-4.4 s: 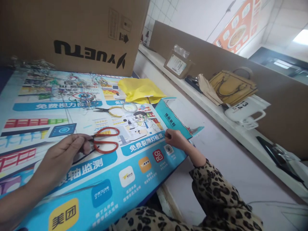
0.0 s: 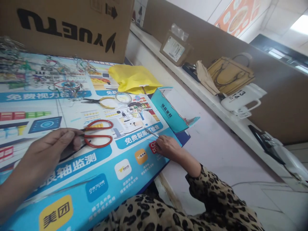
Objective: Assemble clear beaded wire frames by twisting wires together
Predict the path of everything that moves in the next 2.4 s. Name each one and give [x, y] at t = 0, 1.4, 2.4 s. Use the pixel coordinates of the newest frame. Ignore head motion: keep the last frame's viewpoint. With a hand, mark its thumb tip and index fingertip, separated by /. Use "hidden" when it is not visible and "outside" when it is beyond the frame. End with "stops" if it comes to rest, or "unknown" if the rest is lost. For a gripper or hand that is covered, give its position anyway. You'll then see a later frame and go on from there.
thin silver wire piece: [153, 133] [150, 123] [61, 129]
right hand: [157, 145]/[158, 146] [154, 121]/[152, 121] [58, 123]/[62, 126]

